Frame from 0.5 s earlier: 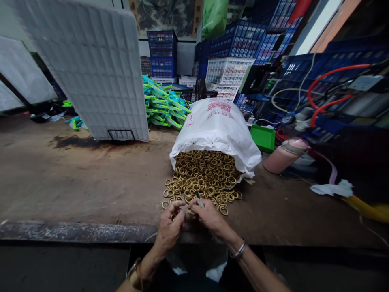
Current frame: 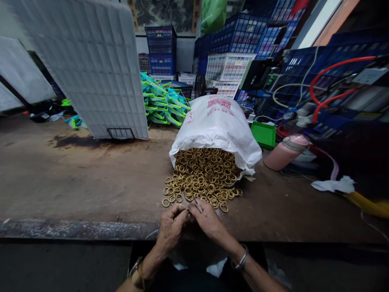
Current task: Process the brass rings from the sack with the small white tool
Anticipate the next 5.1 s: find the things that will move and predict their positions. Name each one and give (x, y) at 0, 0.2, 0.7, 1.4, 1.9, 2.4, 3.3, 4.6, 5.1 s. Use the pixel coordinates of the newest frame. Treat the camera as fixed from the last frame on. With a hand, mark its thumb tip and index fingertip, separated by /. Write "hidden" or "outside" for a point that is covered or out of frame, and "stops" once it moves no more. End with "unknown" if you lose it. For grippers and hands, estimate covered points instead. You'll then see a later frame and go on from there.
small white tool with dark blade: (199, 207) (198, 207) (195, 210) (188, 201) (179, 197) (192, 203) (199, 211) (201, 212) (214, 189)
bunch of brass rings: hidden hidden hidden hidden (165, 233) hidden hidden hidden (179, 243)
brass ring: (188, 213) (188, 212) (188, 213) (183, 216) (170, 220) hidden hidden hidden hidden
brass ring: hidden hidden hidden hidden hidden (183, 210) (189, 221) (198, 235) (185, 227)
left hand: (189, 211)/(189, 216) (188, 211)/(188, 219) (189, 209)/(187, 215) (182, 216)/(183, 225) (169, 212)/(174, 214) (180, 212)/(180, 204) (191, 218)/(189, 224) (196, 234)/(193, 244) (187, 222)/(189, 221)
right hand: (190, 204)/(193, 213) (191, 204)/(195, 213) (196, 211)/(192, 215) (193, 205)/(188, 202) (186, 202)/(181, 198) (185, 209)/(186, 210) (192, 211)/(192, 218) (209, 218)/(201, 214) (215, 189)/(215, 189)

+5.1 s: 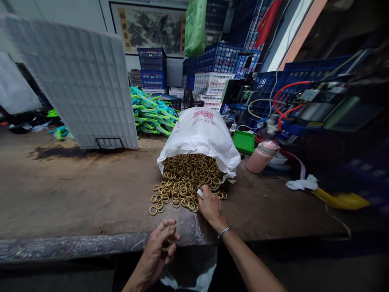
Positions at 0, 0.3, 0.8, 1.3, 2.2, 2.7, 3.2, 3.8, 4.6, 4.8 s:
small white tool with dark blade: (200, 193) (200, 195) (185, 224) (185, 217) (180, 228) (179, 227) (180, 229) (179, 228) (173, 216) (163, 212)
brass ring: hidden hidden (177, 225) (175, 227) (171, 232) (173, 230) (172, 230) (171, 230) hidden hidden
left hand: (172, 226)/(175, 225) (170, 222)/(172, 229) (176, 220)/(174, 227) (174, 224)/(177, 232) (176, 223)/(172, 234) (176, 225)/(174, 237) (173, 225)/(171, 235) (172, 225)/(170, 237) (183, 266)/(179, 273) (183, 260)/(183, 271)
right hand: (202, 193)/(201, 193) (201, 196)/(199, 196) (179, 224)/(175, 224) (178, 216)/(179, 229) (187, 233)/(179, 232) (188, 227)/(181, 226) (187, 236)/(177, 232) (187, 236)/(176, 230) (181, 222)/(172, 215) (170, 216)/(162, 209)

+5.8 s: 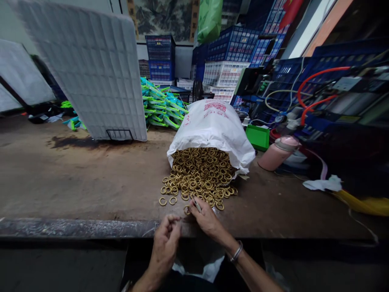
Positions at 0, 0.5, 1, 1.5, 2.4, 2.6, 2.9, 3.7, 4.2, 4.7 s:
small white tool with dark blade: (198, 206) (199, 213) (198, 209) (198, 209) (190, 219) (193, 210) (187, 218) (178, 201) (178, 198) (190, 206)
brass ring: (187, 210) (188, 219) (187, 217) (186, 214) (185, 220) (186, 221) (180, 221) (170, 221) (161, 229) hidden
brass ring: (173, 200) (173, 200) (173, 200) (173, 200) (173, 200) (173, 200) (173, 200) (173, 200) (173, 202) (178, 209)
left hand: (181, 224)/(181, 222) (188, 217)/(188, 223) (188, 216)/(187, 225) (183, 213)/(182, 220) (185, 218)/(184, 226) (184, 221)/(184, 229) (179, 217)/(179, 226) (169, 218)/(171, 223) (163, 211)/(164, 218) (179, 211)/(180, 216)
right hand: (189, 204)/(191, 211) (189, 212)/(191, 218) (188, 209)/(191, 215) (191, 209)/(191, 215) (195, 222)/(188, 220) (199, 216)/(192, 215) (193, 223)/(184, 222) (180, 204)/(179, 201) (178, 201)/(177, 200) (180, 206)/(183, 210)

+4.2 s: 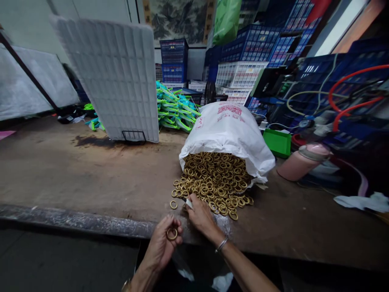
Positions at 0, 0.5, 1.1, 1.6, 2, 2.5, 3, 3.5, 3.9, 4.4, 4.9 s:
small white tool with dark blade: (189, 203) (202, 213) (206, 213) (196, 224) (190, 219) (172, 204) (190, 208) (200, 216) (209, 224) (207, 220) (200, 230)
brass ring: (172, 234) hidden hidden hidden hidden (154, 246) hidden hidden hidden hidden hidden
brass ring: (185, 207) (191, 216) (195, 221) (190, 228) (184, 226) (160, 229) hidden hidden hidden hidden hidden
brass ring: (173, 204) (173, 204) (173, 204) (173, 204) (173, 204) (178, 209) (184, 215) (198, 233) (199, 229) (198, 229) (195, 232)
left hand: (174, 215)/(175, 222) (191, 217)/(192, 222) (193, 218)/(192, 228) (192, 219)/(188, 227) (185, 224)/(184, 237) (160, 224)/(163, 222) (174, 219)/(174, 217) (196, 231)/(198, 232) (198, 229)/(199, 233) (197, 225)/(196, 237) (198, 225)/(193, 231)
right hand: (189, 205)/(188, 204) (192, 211)/(195, 216) (198, 212)/(199, 219) (203, 233)/(193, 227) (199, 223)/(193, 220) (176, 208)/(174, 200) (187, 211)/(186, 212) unknown

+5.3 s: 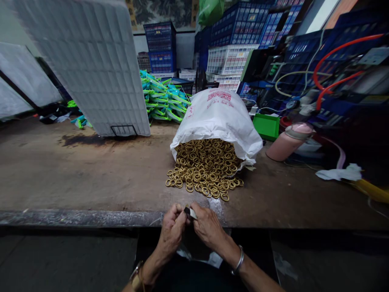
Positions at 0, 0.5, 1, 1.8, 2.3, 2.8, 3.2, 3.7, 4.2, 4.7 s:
small white tool with dark blade: (191, 213) (200, 185) (198, 178) (197, 198) (196, 199) (191, 206) (191, 207) (187, 185) (195, 184) (197, 194)
brass ring: (185, 216) (184, 210) (177, 215) hidden hidden hidden hidden (174, 217) hidden hidden
brass ring: hidden hidden (198, 190) (187, 203) (186, 205) (184, 209) (184, 209) (180, 209) hidden hidden
brass ring: hidden hidden hidden hidden hidden hidden hidden hidden (187, 189) (185, 198)
left hand: (188, 209)/(186, 218) (184, 208)/(188, 218) (178, 205)/(181, 209) (188, 203)/(188, 208) (186, 203)/(185, 212) (186, 203)/(184, 211) (187, 207)/(185, 216) (179, 204)/(182, 206) (178, 198)/(179, 199) (185, 201)/(186, 203)
right hand: (197, 218)/(190, 216) (204, 188)/(200, 185) (203, 180)/(200, 178) (189, 197)/(190, 201) (188, 199)/(190, 205) (196, 212)/(190, 211) (198, 211)/(191, 207) (192, 188)/(189, 183) (189, 186)/(189, 188) (186, 195)/(188, 197)

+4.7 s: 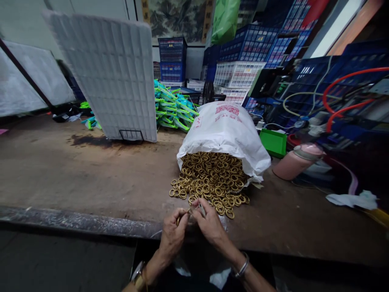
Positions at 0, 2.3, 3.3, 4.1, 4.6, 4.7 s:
small white tool with dark blade: (202, 208) (214, 195) (214, 218) (203, 227) (198, 210) (193, 207)
brass ring: hidden hidden (203, 222) (198, 231) (197, 230) (193, 232)
left hand: (190, 215)/(190, 217) (208, 268)/(210, 272) (205, 225)/(204, 227) (200, 223)/(197, 231) (197, 230)/(200, 237) (193, 227)/(196, 234)
right hand: (191, 208)/(192, 211) (206, 191)/(204, 194) (204, 215)/(207, 225) (206, 232)/(200, 233) (205, 217)/(198, 209) (201, 213)/(194, 204)

